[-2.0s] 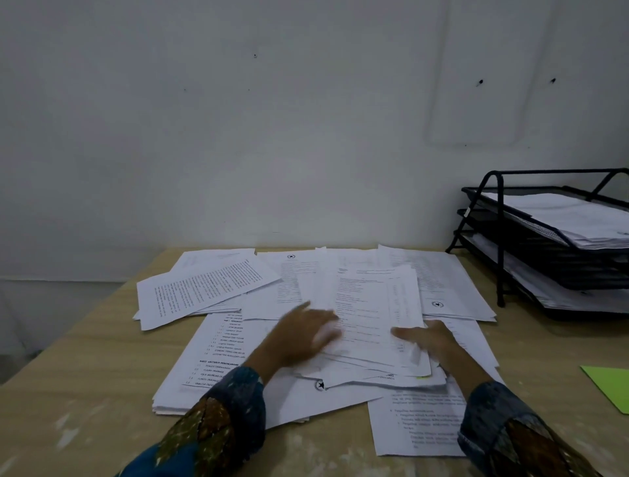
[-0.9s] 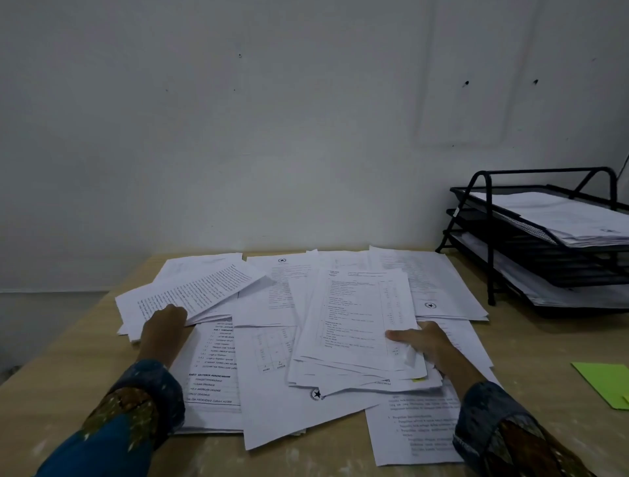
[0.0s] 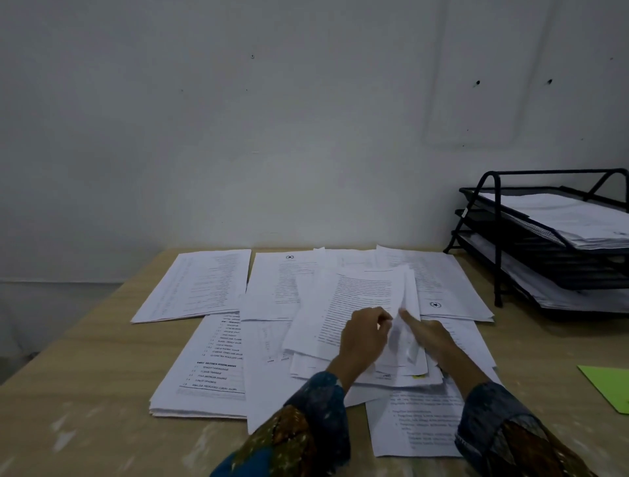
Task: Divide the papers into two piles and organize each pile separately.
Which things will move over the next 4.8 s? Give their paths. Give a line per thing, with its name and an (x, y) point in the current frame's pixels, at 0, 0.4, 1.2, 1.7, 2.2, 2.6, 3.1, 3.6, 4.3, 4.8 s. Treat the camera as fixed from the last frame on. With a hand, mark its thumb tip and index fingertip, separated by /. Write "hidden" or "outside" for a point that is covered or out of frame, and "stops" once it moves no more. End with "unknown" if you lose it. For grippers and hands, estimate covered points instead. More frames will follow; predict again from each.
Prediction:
thick stack of printed papers: (364, 332) (365, 330) (363, 330) (364, 329) (361, 327) (366, 320) (356, 272) (347, 261) (345, 265) (336, 271)
sheet with dense paragraph text: (348, 313) (365, 320) (358, 317) (359, 318) hidden hidden hidden hidden hidden hidden
sheet with list and number columns: (196, 285) (196, 285) (196, 281) (251, 285) (354, 310) (362, 314) (362, 270) (347, 266) (346, 268) (336, 274)
left hand: (387, 318)/(388, 318) (328, 307)/(334, 307) (221, 300)/(216, 290) (283, 285)/(279, 282) (382, 339)/(376, 346) (407, 354)/(396, 348) (307, 251)/(290, 252) (296, 223)/(293, 224) (309, 244)/(307, 250) (308, 283)/(297, 278)
right hand: (400, 306)/(407, 321) (389, 335)/(398, 332) (391, 334)/(398, 330) (391, 334)/(399, 330) (410, 307)/(414, 319) (387, 336)/(399, 333) (400, 301)/(391, 285) (390, 265)/(384, 248) (390, 250)/(384, 256) (365, 296)/(368, 299)

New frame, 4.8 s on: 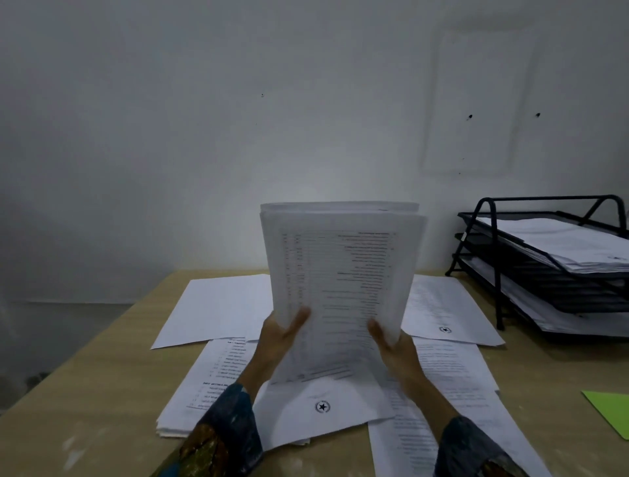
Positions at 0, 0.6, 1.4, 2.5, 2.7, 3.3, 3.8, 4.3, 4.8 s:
thick stack of printed papers: (339, 292) (316, 324) (315, 346) stops
sheet with list and number columns: (339, 295) (316, 319) (315, 344) hidden hidden hidden hidden hidden hidden
text sheet with star emblem: (444, 310) (444, 310) (427, 300) (309, 324) (313, 320) (309, 327) hidden hidden hidden
text sheet with star emblem: hidden hidden hidden (435, 306) (435, 306) (406, 301) (313, 333) stops
long sheet with several paragraphs: (428, 413) (428, 413) (428, 413) (428, 413) (428, 413) (428, 413) (428, 413) (428, 413) (425, 384)
left hand: (313, 303)/(302, 299) (285, 323)/(279, 325) (279, 344)/(276, 350) (295, 343)/(271, 330) (286, 341)/(274, 331) (270, 344)/(268, 333) (273, 330)/(269, 333) (276, 348)/(270, 333) (276, 350)/(270, 333)
right hand: (367, 316)/(371, 320) (391, 303)/(393, 313) (422, 326)/(417, 327) (345, 323)/(342, 318) (394, 330)/(406, 306) (393, 299)/(392, 317) (287, 375)/(288, 370) (411, 351)/(450, 336) (445, 345)/(467, 331)

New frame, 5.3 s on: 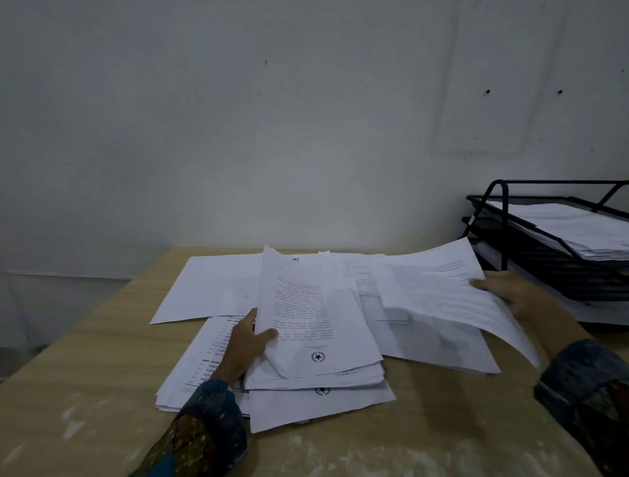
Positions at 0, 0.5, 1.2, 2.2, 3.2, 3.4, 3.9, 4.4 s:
long sheet with several paragraphs: (447, 293) (334, 344) (316, 327) (317, 328) hidden hidden hidden hidden
sheet with boxed table and emblem: (362, 282) (362, 282) (362, 282) (379, 280) (307, 320) (312, 328) (320, 322) (320, 323)
sheet with two text columns: hidden hidden hidden hidden (373, 285) (373, 285) (373, 285) (373, 258)
left hand: (276, 328)/(272, 312) (287, 325)/(275, 312) (275, 322)/(270, 312) (274, 331)/(276, 323) (256, 300)/(278, 311) (275, 304)/(279, 318) (270, 320)/(274, 317) (279, 326)/(269, 313)
right hand: (469, 283)/(464, 281) (367, 300)/(373, 295) (368, 319)/(371, 298) (422, 300)/(413, 306) (352, 346)/(351, 353) (353, 341)/(344, 343) (384, 306)/(404, 308) (416, 287)/(416, 279)

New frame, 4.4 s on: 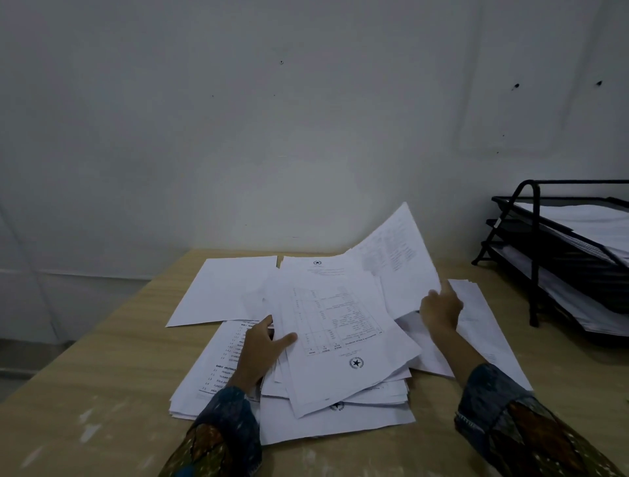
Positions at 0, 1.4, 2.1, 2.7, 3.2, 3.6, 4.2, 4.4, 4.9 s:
sheet with two text columns: (393, 264) (336, 329) (334, 329) hidden hidden hidden hidden hidden hidden
form sheet with emblem and tables: (420, 344) (421, 320) (428, 265) (333, 332) (336, 338) (337, 339) (315, 347) hidden hidden
sheet with green highlighted line: (476, 329) (476, 329) (476, 329) (476, 329) (476, 329) (461, 341) (385, 319) (343, 344) (339, 341)
right hand: (439, 296)/(439, 286) (428, 341)/(462, 331) (490, 280)/(479, 261) (392, 330)/(385, 319) (457, 350)/(511, 348) (491, 338)/(493, 340) (430, 311)/(439, 298) (388, 330)/(392, 322) (451, 352)/(509, 345)

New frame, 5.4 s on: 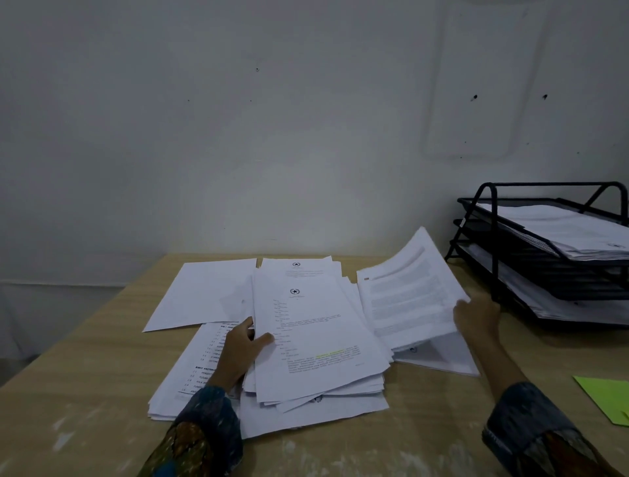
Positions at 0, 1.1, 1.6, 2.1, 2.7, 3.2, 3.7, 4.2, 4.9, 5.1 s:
text sheet with red header line: (409, 298) (328, 328) (315, 331) (315, 331) (316, 332) (303, 334) hidden hidden hidden hidden
sheet with short text and emblem: (442, 354) (442, 354) (442, 354) (410, 319) (412, 298) (364, 286) (318, 327) stops
pair of sheets with emblem and list: hidden hidden hidden hidden (429, 352) (429, 352) (429, 352) (407, 319) (410, 268) (405, 240)
right hand: (466, 304)/(465, 301) (390, 320)/(384, 302) (387, 315)/(390, 315) (417, 342)/(457, 332) (462, 316)/(461, 311) (419, 301)/(417, 294) (390, 313)/(391, 316) (414, 342)/(457, 339) (467, 285)/(460, 289) (459, 269)/(454, 271)

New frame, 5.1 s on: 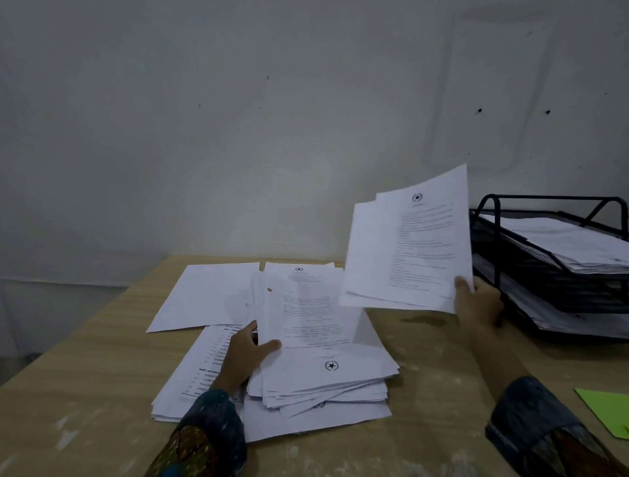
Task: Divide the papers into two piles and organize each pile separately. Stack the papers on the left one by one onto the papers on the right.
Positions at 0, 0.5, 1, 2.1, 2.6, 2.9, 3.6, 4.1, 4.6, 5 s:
thick stack of printed papers: (319, 343) (321, 351) (343, 311) (394, 265) (392, 275) (393, 338) (395, 349) stops
pair of sheets with emblem and list: (413, 248) (325, 343) (349, 315) (406, 267) (398, 277) (397, 335) (399, 342) (400, 342) (400, 344) hidden
letter sheet with star emblem: (299, 271) (299, 271) (299, 271) (299, 271) (299, 271) (299, 271) (299, 271) (311, 281) (357, 278) (394, 329)
left hand: (280, 341)/(270, 324) (295, 317)/(282, 328) (315, 308)/(304, 281) (354, 219)/(351, 231) (351, 270)/(352, 278) (311, 316)/(303, 304) (304, 319)/(263, 302) (291, 300)/(287, 303) (335, 308)/(318, 296) (375, 348)/(344, 316)
right hand: (464, 278)/(458, 280) (381, 340)/(382, 335) (394, 292)/(411, 303) (454, 233)/(447, 228) (429, 293)/(428, 287) (425, 330)/(429, 329) (433, 343)/(440, 346) (433, 343)/(438, 343) (437, 340)/(439, 345) (429, 324)/(434, 350)

